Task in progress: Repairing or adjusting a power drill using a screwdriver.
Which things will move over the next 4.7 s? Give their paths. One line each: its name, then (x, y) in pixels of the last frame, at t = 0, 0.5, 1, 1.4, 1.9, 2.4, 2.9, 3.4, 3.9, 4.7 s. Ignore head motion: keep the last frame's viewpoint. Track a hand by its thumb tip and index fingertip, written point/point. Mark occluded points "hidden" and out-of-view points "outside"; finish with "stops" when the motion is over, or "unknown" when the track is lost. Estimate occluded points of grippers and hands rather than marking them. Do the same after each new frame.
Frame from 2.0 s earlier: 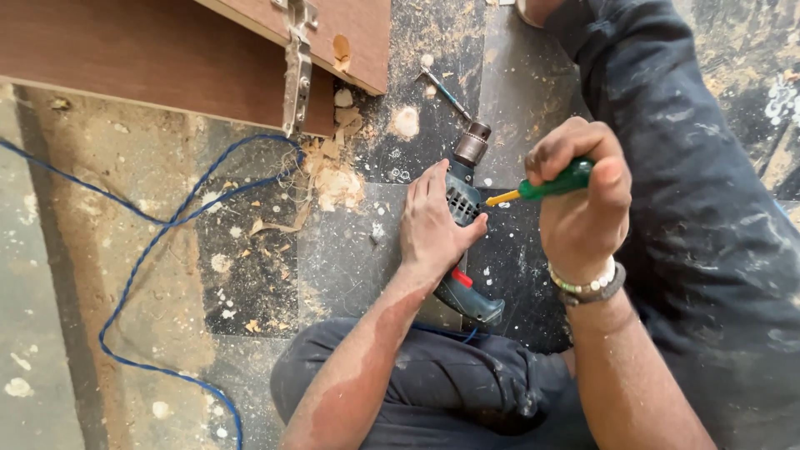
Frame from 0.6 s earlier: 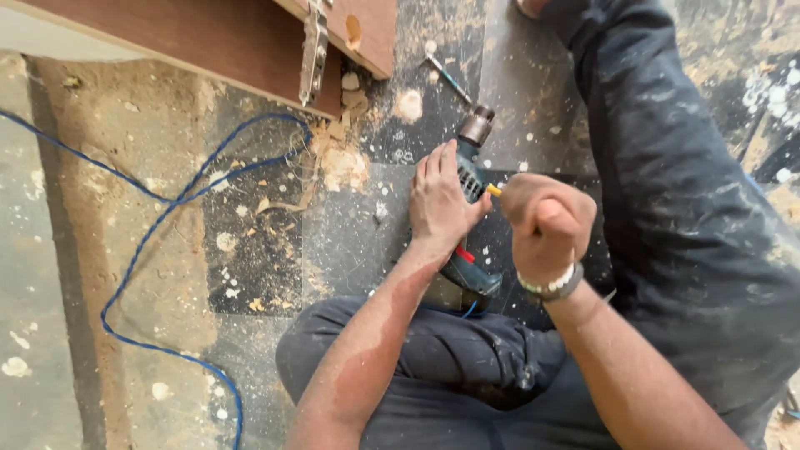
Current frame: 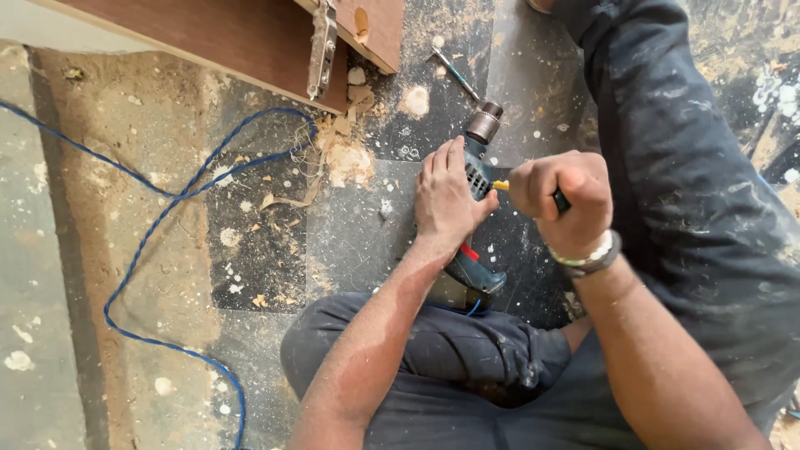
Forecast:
green-handled screwdriver with yellow shaft: (525, 190) (528, 182) (529, 182) (532, 164) (527, 173) (544, 172) (525, 185) (515, 191) (530, 178) (504, 187)
right hand: (592, 176)/(561, 207) (597, 159)/(567, 191) (597, 164)/(569, 197) (553, 166)/(541, 148) (573, 159)/(550, 154) (596, 156)/(577, 139) (564, 177)/(535, 169) (547, 192)/(535, 195) (590, 162)/(560, 156) (553, 185)/(549, 219)

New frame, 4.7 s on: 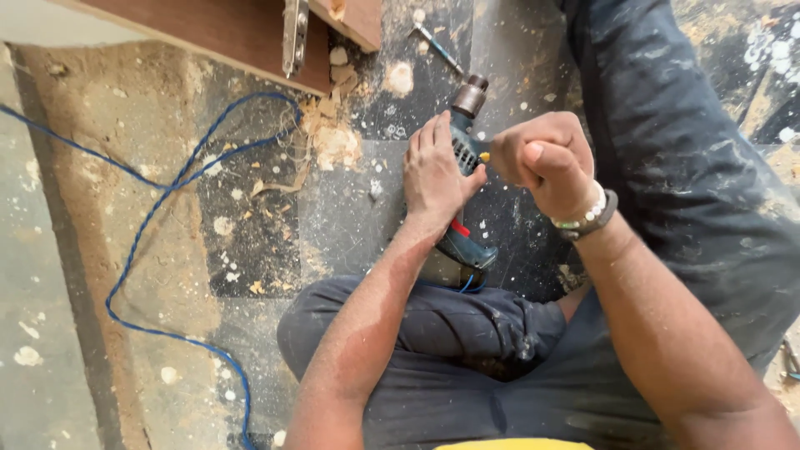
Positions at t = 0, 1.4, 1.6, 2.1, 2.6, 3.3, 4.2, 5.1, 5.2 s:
green-handled screwdriver with yellow shaft: (490, 156) (519, 130) (501, 145) (529, 139) (534, 136) (525, 154) (521, 151) (531, 154) (534, 148)
right hand: (539, 150)/(540, 187) (546, 118)/(525, 119) (553, 168)/(520, 174) (572, 137)/(537, 135) (581, 121)/(546, 118) (563, 134)/(525, 172) (572, 135)/(521, 147) (601, 131)/(548, 153) (617, 125)/(526, 160)

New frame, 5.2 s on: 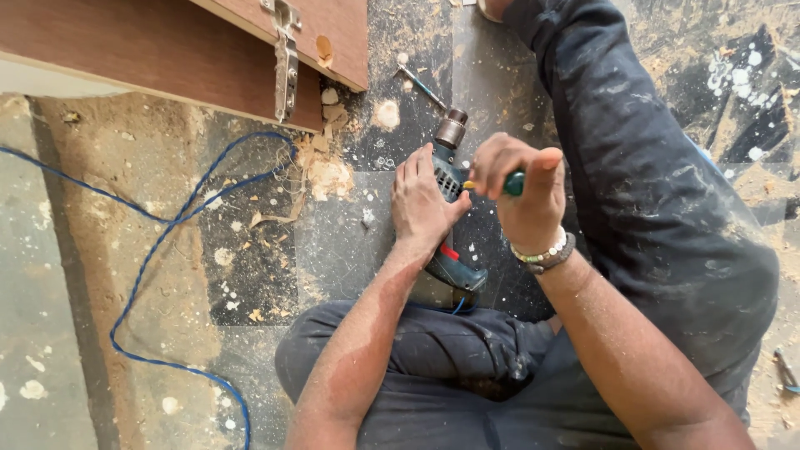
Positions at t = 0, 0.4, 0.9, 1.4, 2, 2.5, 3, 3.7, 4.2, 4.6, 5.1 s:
green-handled screwdriver with yellow shaft: (498, 185) (490, 193) (496, 200) (505, 175) (507, 174) (488, 185) (507, 187) (492, 175) (543, 177) (489, 170) (468, 202)
left hand: (461, 195)/(422, 145) (463, 194)/(424, 144) (462, 195)/(424, 145) (462, 197)/(423, 146) (463, 197)/(422, 146) (462, 196)/(424, 145) (462, 196)/(424, 145) (463, 196)/(424, 143) (470, 203)/(411, 142) (456, 211)/(409, 160) (454, 208)/(411, 162)
right hand: (562, 166)/(495, 194) (526, 182)/(484, 188) (579, 207)/(496, 203) (607, 162)/(512, 169) (595, 156)/(528, 162) (526, 169)/(499, 163) (591, 150)/(519, 207) (530, 154)/(482, 152) (601, 118)/(543, 158) (468, 165)/(476, 167) (466, 182)/(462, 169)

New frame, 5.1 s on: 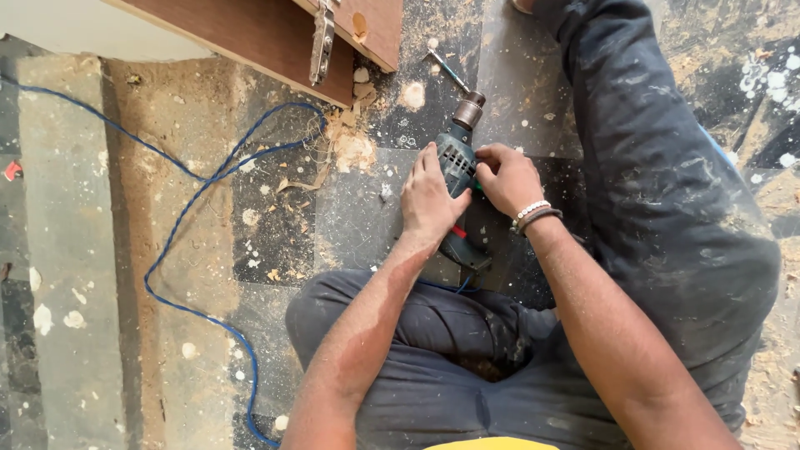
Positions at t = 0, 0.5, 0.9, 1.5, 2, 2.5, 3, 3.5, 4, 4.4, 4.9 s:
green-handled screwdriver with yellow shaft: (480, 188) (488, 203) (531, 157) (531, 138) (527, 147) (532, 130) (499, 136) (495, 132) (519, 132) (503, 101) (501, 97)
left hand: (466, 192)/(428, 144) (469, 197)/(429, 137) (436, 187)/(420, 171) (449, 196)/(428, 171) (450, 196)/(427, 170) (466, 163)/(446, 129) (463, 154)/(453, 134) (456, 132)/(451, 133) (451, 131)/(454, 134) (457, 142)/(480, 120) (473, 138)/(483, 126)
right hand: (479, 168)/(478, 155) (484, 179)/(490, 168) (524, 134)/(532, 133) (604, 124)/(533, 150) (586, 131)/(529, 167) (549, 126)/(530, 139) (474, 143)/(492, 147) (475, 140)/(486, 147) (524, 78)/(514, 108) (563, 74)/(509, 120) (555, 62)/(502, 116)

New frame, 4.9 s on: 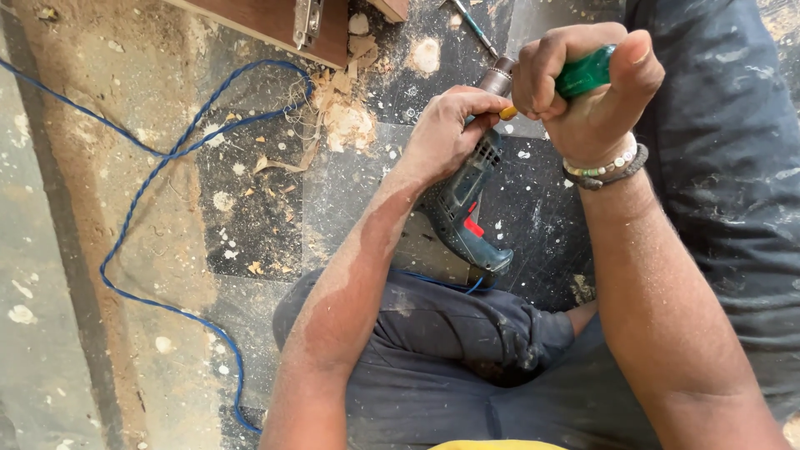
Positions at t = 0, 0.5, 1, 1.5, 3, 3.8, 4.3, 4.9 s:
green-handled screwdriver with yellow shaft: (561, 86) (531, 90) (546, 122) (564, 77) (475, 48) (484, 45) (499, 44) (513, 55)
left hand: (495, 118)/(509, 103) (493, 116)/(509, 105) (509, 125)/(503, 112) (511, 117)/(510, 101) (479, 103)/(465, 86) (484, 98)/(468, 82) (495, 103)/(480, 86) (491, 98)/(493, 81)
right hand: (664, 50)/(551, 106) (592, 73)/(536, 86) (591, 139)/(542, 110) (554, 83)/(552, 54) (500, 122)/(507, 117) (503, 126)/(502, 122) (506, 121)/(516, 122) (513, 101)/(521, 75)

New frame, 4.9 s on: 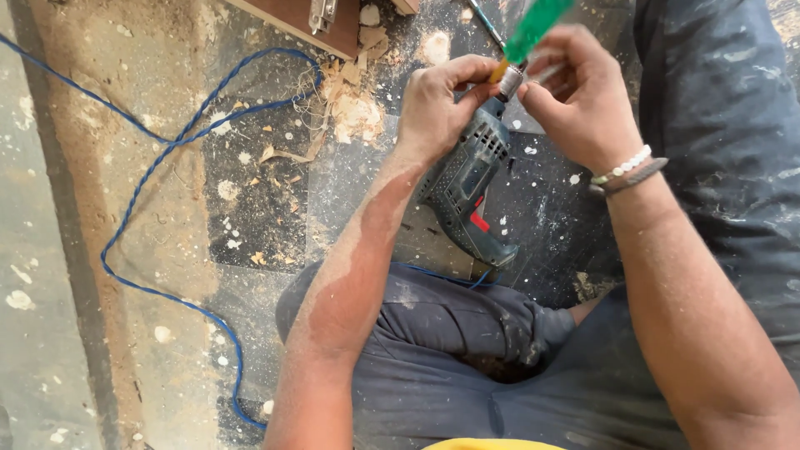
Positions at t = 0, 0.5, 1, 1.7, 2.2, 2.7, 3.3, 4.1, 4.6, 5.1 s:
green-handled screwdriver with yellow shaft: (520, 48) (585, 45) (573, 50) (568, 62) (546, 74) (539, 85) (510, 58) (519, 43) (532, 54) (494, 68)
left hand: (496, 91)/(499, 73) (483, 97)/(478, 94) (479, 96)/(472, 99) (474, 94)/(479, 91) (489, 98)/(507, 83) (486, 96)/(501, 83) (491, 98)/(497, 84) (483, 89)/(499, 82) (489, 99)/(489, 88) (496, 95)/(470, 96)
right hand: (518, 93)/(527, 67) (558, 54)/(576, 50) (542, 61)/(560, 62) (538, 68)/(554, 67) (517, 81)/(535, 74) (607, 9)/(560, 89) (534, 18)/(507, 56) (547, 17)/(535, 4) (522, 48)/(532, 9) (486, 91)/(497, 41)

